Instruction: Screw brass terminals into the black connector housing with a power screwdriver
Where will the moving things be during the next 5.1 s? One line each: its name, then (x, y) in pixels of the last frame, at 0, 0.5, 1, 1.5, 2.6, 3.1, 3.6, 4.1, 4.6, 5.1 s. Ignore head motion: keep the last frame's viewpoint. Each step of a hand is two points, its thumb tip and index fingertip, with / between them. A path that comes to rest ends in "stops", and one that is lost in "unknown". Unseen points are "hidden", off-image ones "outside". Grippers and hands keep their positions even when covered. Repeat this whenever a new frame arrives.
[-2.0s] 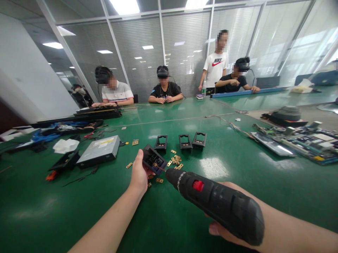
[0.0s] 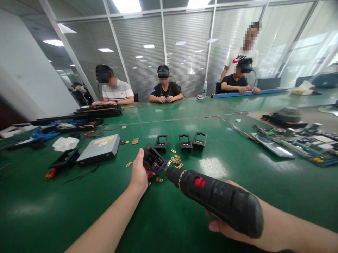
black cordless power screwdriver: (218, 198) (218, 199) (218, 199) (217, 198) (217, 199) (219, 202) (221, 204) (220, 206) (218, 205) (212, 185)
right hand: (215, 224)/(209, 212) (214, 227)/(212, 216) (214, 226)/(215, 219) (213, 224)/(213, 216) (214, 228)/(214, 218) (215, 228)/(216, 222) (211, 225)/(209, 215) (211, 230)/(210, 219) (214, 227)/(209, 219) (211, 212)/(203, 177)

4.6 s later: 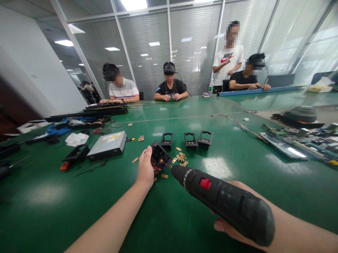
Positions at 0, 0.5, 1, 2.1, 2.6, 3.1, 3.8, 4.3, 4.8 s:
black cordless power screwdriver: (225, 202) (218, 182) (219, 178) (219, 176) (223, 185) (223, 180) (215, 183) (218, 185) (220, 191)
left hand: (149, 147)/(156, 153) (168, 157)/(161, 153) (168, 157)/(161, 153) (168, 157)/(161, 153) (170, 159)/(164, 153) (170, 159)/(164, 154) (168, 156)/(163, 152) (158, 147)/(162, 152) (159, 147)/(162, 152)
right hand: (219, 223)/(214, 215) (217, 208)/(209, 174) (316, 212)/(238, 148) (223, 190)/(223, 165) (228, 211)/(219, 196) (234, 211)/(229, 209) (225, 225)/(207, 196) outside/(217, 216) (238, 251)/(210, 202)

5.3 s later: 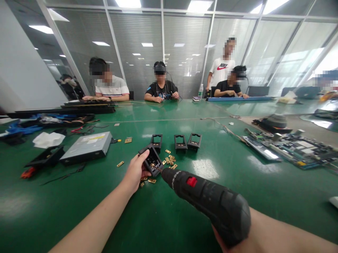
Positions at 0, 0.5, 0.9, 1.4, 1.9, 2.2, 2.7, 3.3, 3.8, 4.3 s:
left hand: (150, 152)/(151, 155) (153, 158)/(152, 155) stops
right hand: (209, 227)/(205, 224) outside/(223, 247) outside/(226, 244) outside/(225, 243) outside/(224, 244) outside/(227, 245) outside/(225, 242) outside/(226, 245) outside/(227, 245) outside/(224, 242)

